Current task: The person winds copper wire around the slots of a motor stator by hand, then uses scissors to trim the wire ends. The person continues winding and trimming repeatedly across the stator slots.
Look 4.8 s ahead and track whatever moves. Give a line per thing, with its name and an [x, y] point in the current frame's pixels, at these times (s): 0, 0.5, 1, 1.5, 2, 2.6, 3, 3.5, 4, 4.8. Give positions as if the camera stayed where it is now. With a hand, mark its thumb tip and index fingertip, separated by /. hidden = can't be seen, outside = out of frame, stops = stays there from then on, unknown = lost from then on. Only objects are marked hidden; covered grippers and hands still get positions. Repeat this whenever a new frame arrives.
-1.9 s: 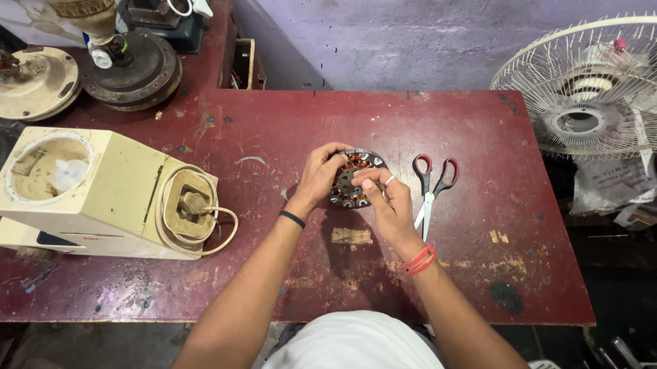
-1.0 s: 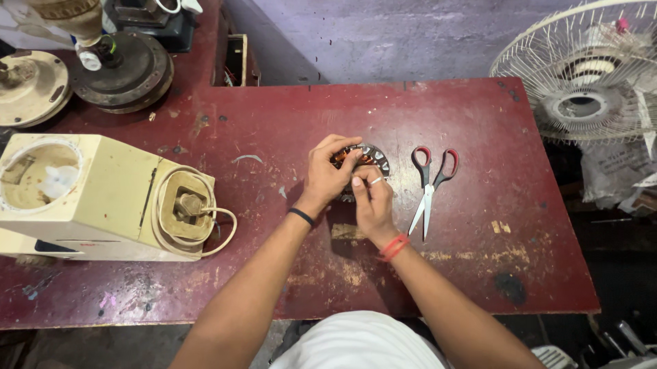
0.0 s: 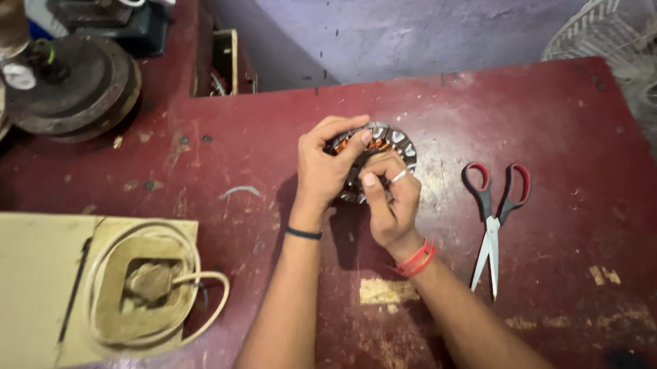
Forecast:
round motor stator with copper coils: [372, 162] [366, 163] [360, 152] [358, 152] [360, 152] [354, 150] [362, 141] [362, 148] stops
thin copper wire strand: hidden hidden hidden [365, 173] [374, 148] [365, 143] [361, 145] [355, 150] [366, 138] [378, 108]
left hand: [367, 135]/[365, 121] [365, 133]/[365, 120] [366, 115]/[364, 100] [361, 117]/[361, 104] [361, 120]/[362, 107] [361, 112]/[361, 102] [364, 115]/[363, 104] [362, 115]/[362, 104] [350, 120]/[365, 109] [344, 118]/[355, 86]
right hand: [369, 173]/[365, 178] [363, 170]/[361, 175] [355, 165]/[355, 169] [358, 194]/[358, 202] [400, 327]/[394, 306] [367, 141]/[375, 144] [333, 166]/[342, 169] [287, 263]/[292, 251] [373, 143]/[382, 144] [377, 97]/[380, 103]

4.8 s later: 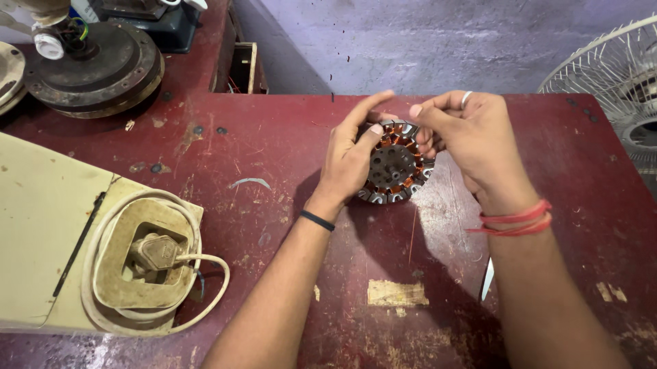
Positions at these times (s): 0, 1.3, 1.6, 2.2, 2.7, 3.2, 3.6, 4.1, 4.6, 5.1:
thin copper wire strand: [415, 119] [405, 145] [405, 149] [408, 159] [392, 186] [398, 132] [395, 188] stops
left hand: [377, 129]/[390, 96] [370, 128]/[393, 124] [367, 127]/[391, 126] [376, 121]/[391, 116] [394, 130]/[394, 125] [392, 129]/[395, 124] [389, 137]/[385, 125] [387, 136]/[387, 130] stops
right hand: [415, 107]/[418, 114] [416, 141]/[419, 140] [415, 148]/[412, 146] [420, 161]/[421, 166] [406, 189]/[401, 194] [406, 128]/[404, 104] [405, 130]/[406, 104] [409, 131]/[406, 110] stops

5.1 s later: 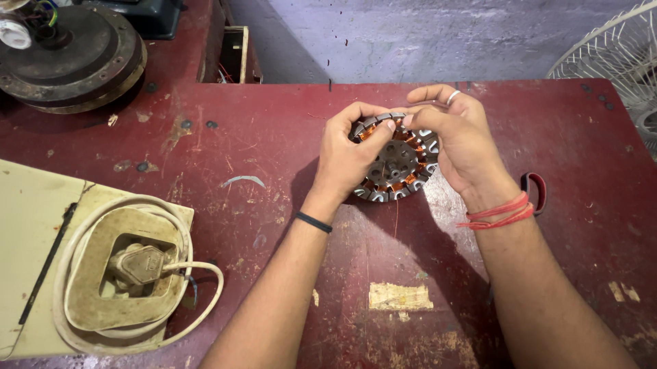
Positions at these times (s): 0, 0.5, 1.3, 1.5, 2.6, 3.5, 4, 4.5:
thin copper wire strand: [397, 186] [395, 185] [394, 182] [397, 190] hidden hidden hidden [386, 148]
left hand: [390, 124]/[388, 119] [384, 121]/[390, 117] [382, 114]/[391, 114] [367, 108]/[389, 100] [373, 134]/[402, 128] [400, 121]/[400, 100] [401, 119]/[404, 104] [389, 122]/[404, 106]
right hand: [411, 119]/[413, 96] [411, 117]/[425, 96] [419, 132]/[426, 128] [394, 160]/[409, 159] [336, 294]/[308, 318] outside/[376, 348] [478, 219]/[479, 212] [402, 146]/[431, 145]

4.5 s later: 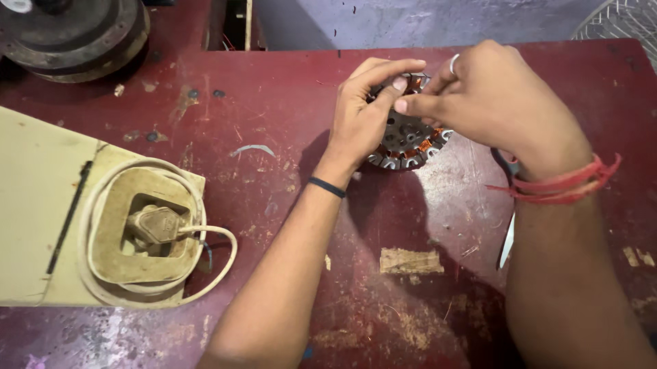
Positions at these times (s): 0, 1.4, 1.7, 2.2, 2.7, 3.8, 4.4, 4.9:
thin copper wire strand: [397, 111] [409, 72] [420, 77] [431, 89] [428, 97] [401, 118] [395, 120] [392, 133]
left hand: [401, 82]/[417, 65] [409, 87]/[411, 48] [402, 85]/[411, 69] [390, 94]/[407, 73] [393, 92]/[410, 84] [414, 89]/[413, 67] [410, 81]/[410, 67] [412, 82]/[414, 68]
right hand: [415, 107]/[444, 107] [411, 59]/[412, 52] [429, 74]/[439, 60] [445, 87]/[450, 91] [451, 96]/[442, 101] [355, 176]/[368, 178] [350, 187]/[357, 186] [341, 219]/[331, 193]

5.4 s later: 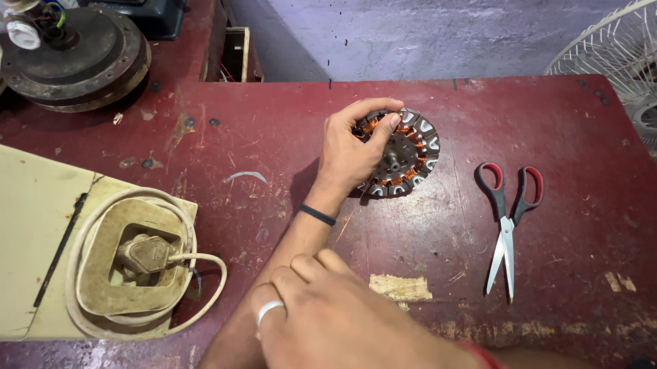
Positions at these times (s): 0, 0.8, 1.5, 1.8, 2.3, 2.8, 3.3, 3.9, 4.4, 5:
thin copper wire strand: [359, 199] [383, 148] [383, 157] [355, 215] [381, 174] [405, 136] [415, 100] [401, 102] [413, 119] [419, 122]
left hand: [396, 116]/[398, 105] [380, 113]/[393, 104] [395, 116]/[397, 103] [397, 115]/[399, 102] [382, 116]/[400, 101] [379, 124]/[406, 108] [382, 121]/[401, 116] [380, 116]/[394, 100] [396, 112]/[388, 104] [390, 119]/[391, 112]
right hand: [274, 337]/[286, 313] [395, 139]/[391, 129] [322, 231]/[322, 218] outside/[259, 360] [413, 188]/[415, 170] [411, 142]/[412, 142] [425, 92]/[422, 93] [409, 97]/[408, 89] [428, 124]/[426, 119] [432, 127]/[432, 121]

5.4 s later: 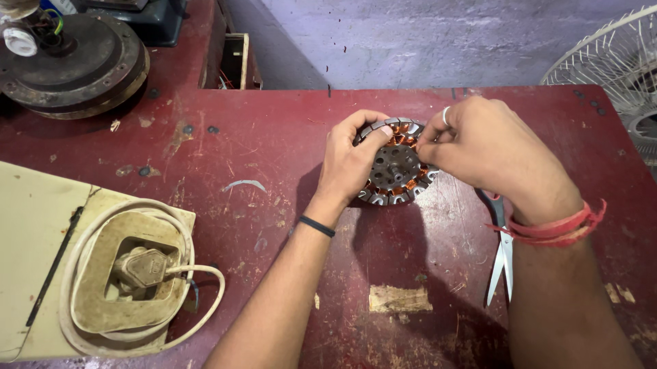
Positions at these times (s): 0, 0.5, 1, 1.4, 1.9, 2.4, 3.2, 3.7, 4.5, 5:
round motor stator with copper coils: [395, 162] [393, 162] [399, 158] [400, 159] [399, 161] [399, 161] [396, 162] [378, 187] [392, 165] [397, 163]
thin copper wire strand: [414, 147] [401, 152] [391, 158] [415, 116] [406, 122] [406, 125] [400, 129] hidden hidden [406, 151]
left hand: [387, 128]/[390, 125] [390, 130]/[397, 111] [391, 132]/[399, 110] [395, 129]/[402, 111] [399, 126]/[399, 114] [400, 132]/[398, 114] [398, 129]/[398, 112] [392, 138]/[395, 120] [393, 132]/[403, 116] [381, 138]/[409, 120]
right hand: [430, 151]/[433, 150] [411, 157]/[415, 157] [348, 242]/[363, 245] [423, 117]/[420, 103] [421, 121]/[418, 100] [415, 125]/[420, 99] [416, 118]/[413, 111] [391, 155]/[378, 149] [404, 164]/[396, 153] [412, 152]/[416, 158]

